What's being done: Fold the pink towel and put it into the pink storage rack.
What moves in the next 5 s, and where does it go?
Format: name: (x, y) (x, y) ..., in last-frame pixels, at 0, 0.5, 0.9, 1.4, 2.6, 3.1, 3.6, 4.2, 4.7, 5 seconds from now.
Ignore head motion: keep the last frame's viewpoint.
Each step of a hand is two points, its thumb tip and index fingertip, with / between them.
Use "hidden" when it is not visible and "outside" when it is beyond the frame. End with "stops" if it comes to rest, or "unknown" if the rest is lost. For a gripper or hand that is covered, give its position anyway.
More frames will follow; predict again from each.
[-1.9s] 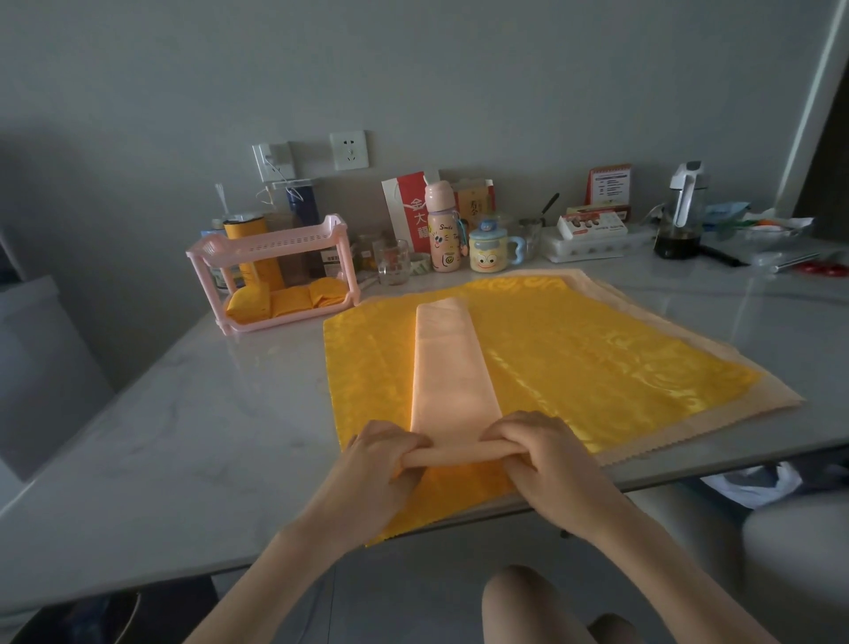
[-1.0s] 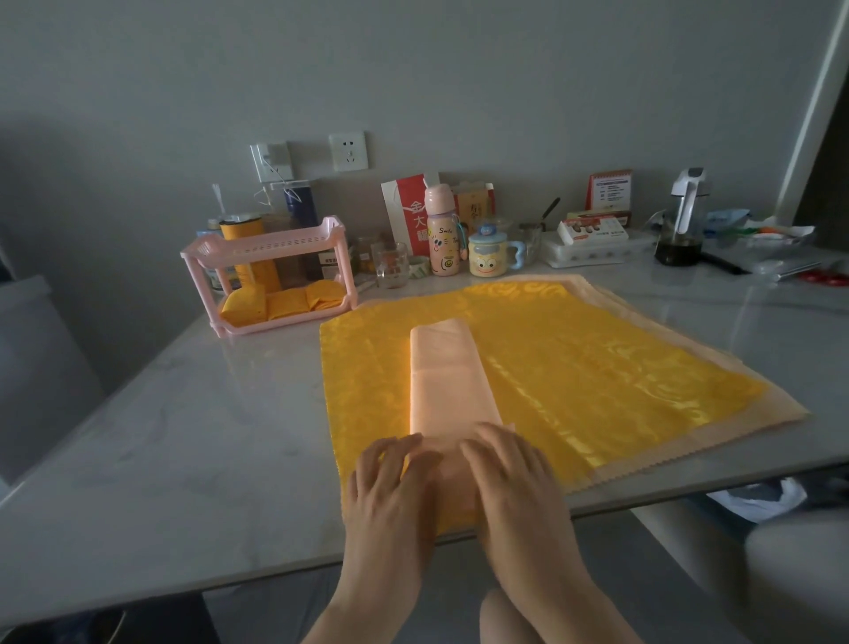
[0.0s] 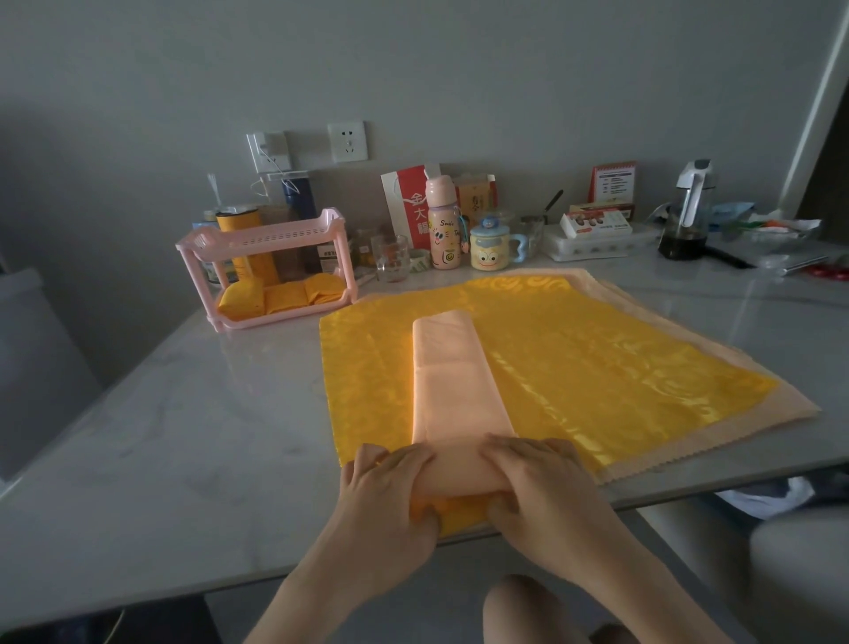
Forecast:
pink towel: (456, 409) (459, 426) (458, 434) (455, 428) (455, 423) (463, 444) (459, 434) (453, 428) (457, 400) (451, 421)
left hand: (433, 495)/(442, 429) (426, 507)/(442, 496) (417, 458)/(412, 477) (426, 497)/(424, 441) (461, 500)/(437, 428) (438, 528)/(442, 473) (421, 452)/(418, 465) (422, 439)/(409, 434) (416, 469)/(423, 423) (419, 454)/(425, 430)
right hand: (497, 490)/(476, 463) (496, 494)/(483, 497) (489, 461)/(506, 420) (495, 485)/(490, 431) (471, 505)/(473, 492) (491, 495)/(478, 490) (490, 445)/(507, 414) (480, 473)/(498, 430) (450, 469)/(436, 439) (439, 469)/(467, 454)

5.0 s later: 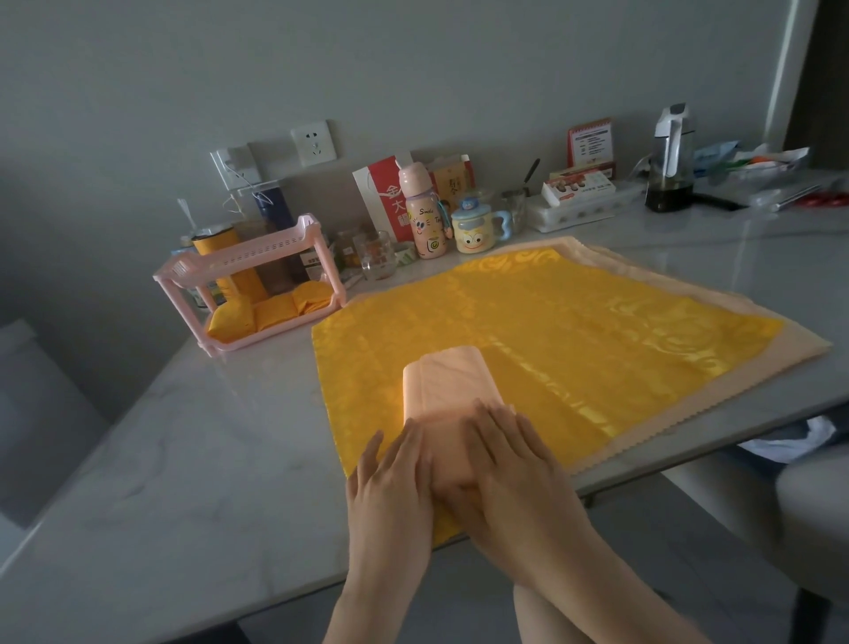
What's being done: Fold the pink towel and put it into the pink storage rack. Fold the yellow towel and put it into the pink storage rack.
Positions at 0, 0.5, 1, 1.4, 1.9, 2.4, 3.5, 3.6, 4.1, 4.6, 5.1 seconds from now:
pink towel: (450, 414) (451, 415) (459, 445) (449, 418) (452, 418) (425, 428) (252, 299) (250, 305) (259, 299) (253, 305) (266, 305)
left hand: (419, 453)/(426, 426) (431, 433)/(432, 414) (415, 474)/(421, 468) (406, 401)/(404, 443) (426, 394)/(409, 421) (403, 372)/(412, 364) (237, 367)/(250, 356) (238, 367)/(252, 358) (233, 369)/(254, 359) (237, 368)/(251, 362) (280, 369)/(284, 357)
right hand: (443, 465)/(473, 444) (478, 464)/(464, 428) (489, 460)/(498, 460) (473, 383)/(497, 396) (487, 390)/(500, 376) (442, 336)/(427, 366) (273, 302)/(269, 279) (269, 302)/(266, 286) (271, 290)/(280, 284) (266, 296)/(264, 282) (395, 375)/(387, 370)

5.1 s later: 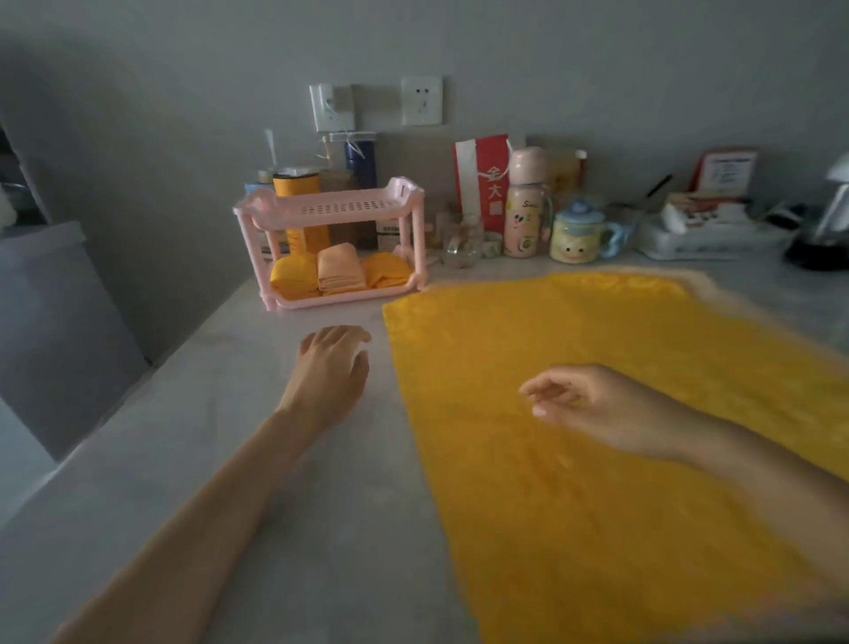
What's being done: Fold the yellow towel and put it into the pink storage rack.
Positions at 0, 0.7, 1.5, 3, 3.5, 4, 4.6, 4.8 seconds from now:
yellow towel: (604, 378) (604, 378) (539, 370) (491, 388) (488, 393) (488, 382) (491, 394) (488, 387)
left hand: (362, 350)/(367, 337) outside/(633, 570) (515, 585)/(497, 621) (582, 612)/(507, 452) outside/(391, 483) (368, 558)/(361, 475) (296, 493)/(292, 515) (315, 469)/(265, 514)
right hand: (524, 404)/(507, 392) outside/(660, 528) (760, 553)/(715, 508) (631, 602)/(549, 468) (831, 643)/(684, 458) (817, 531)/(748, 462) outside (813, 444)/(831, 464)

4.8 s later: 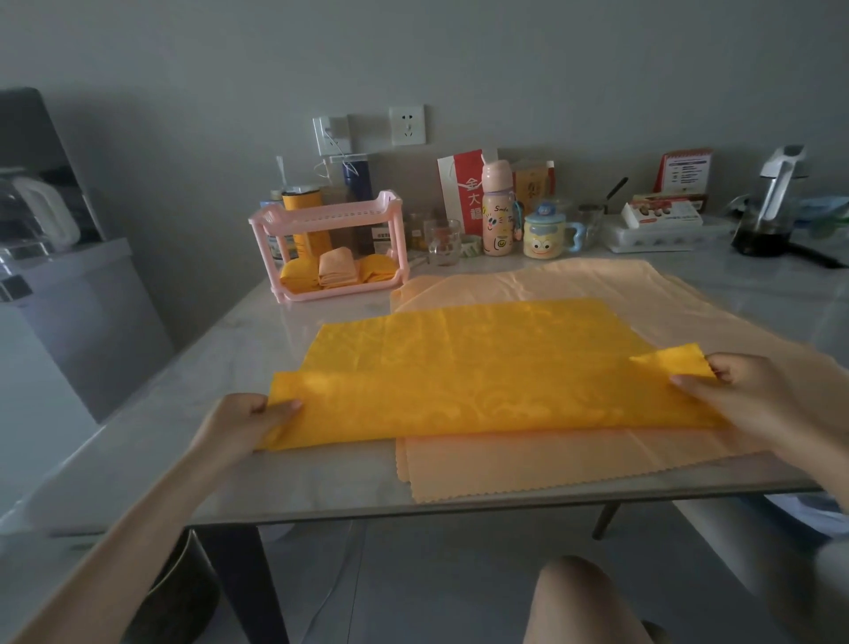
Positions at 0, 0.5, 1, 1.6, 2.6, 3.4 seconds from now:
left hand: (301, 399)/(263, 420) (272, 410)/(254, 409) (430, 407)/(433, 373) (360, 425)/(344, 384) (287, 430)/(272, 441) (292, 389)/(253, 416)
right hand: (667, 372)/(677, 385) (700, 380)/(712, 378) (427, 420)/(440, 385) (554, 432)/(547, 371) (690, 400)/(683, 411) (665, 360)/(679, 381)

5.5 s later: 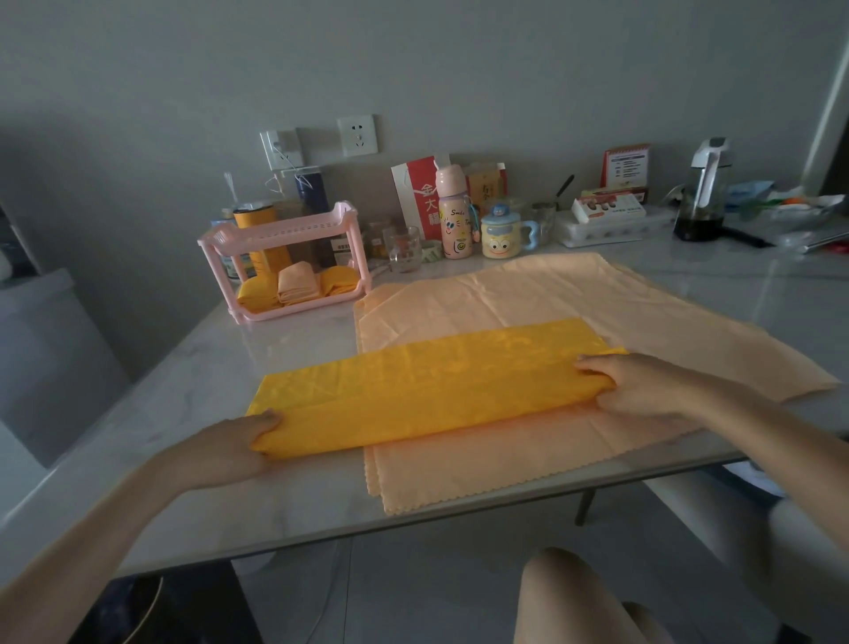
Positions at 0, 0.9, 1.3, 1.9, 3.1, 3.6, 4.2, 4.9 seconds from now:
yellow towel: (435, 388) (438, 400) (442, 399) (434, 403) (453, 392) (474, 341) (520, 370) (499, 388)
left hand: (279, 454)/(282, 401) (249, 407)/(223, 436) (229, 408)/(215, 406) (380, 408)/(373, 375) (317, 419)/(338, 403) (330, 242)/(341, 233) (520, 385)/(491, 354) (508, 484)/(512, 419)
right hand: (593, 396)/(567, 360) (612, 349)/(624, 365) (643, 350)/(657, 352) (416, 415)/(436, 371) (567, 391)/(541, 371) (570, 373)/(555, 359) (533, 410)/(549, 388) (558, 439)/(537, 408)

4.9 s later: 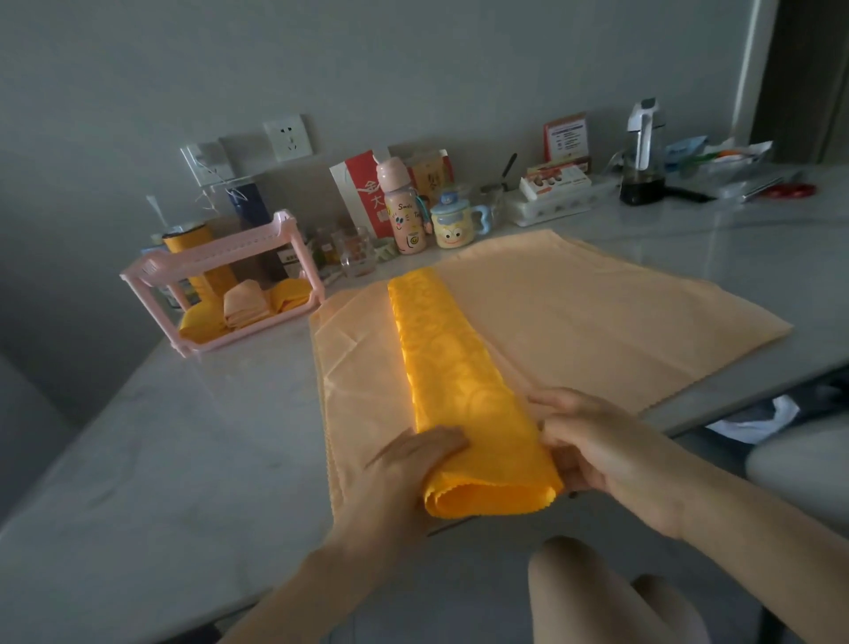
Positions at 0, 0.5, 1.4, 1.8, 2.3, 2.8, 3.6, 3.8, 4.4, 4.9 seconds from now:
yellow towel: (460, 392) (454, 401) (442, 376) (439, 370) (434, 375) (431, 376) (432, 396) (429, 384) (429, 394) (427, 391)
left hand: (483, 495)/(478, 423) (462, 512)/(462, 449) (426, 455)/(434, 445) (428, 454)/(427, 438) (431, 439)/(426, 423) (413, 452)/(424, 453) (411, 466)/(392, 420) (404, 500)/(417, 437) (409, 461)/(416, 424) (447, 470)/(410, 405)
right hand: (528, 437)/(503, 406) (512, 504)/(496, 481) (483, 403)/(503, 387) (431, 449)/(425, 436) (451, 463)/(448, 407) (487, 425)/(467, 430) (498, 443)/(494, 417) (430, 475)/(416, 449) (435, 473)/(471, 453) (458, 462)/(456, 435)

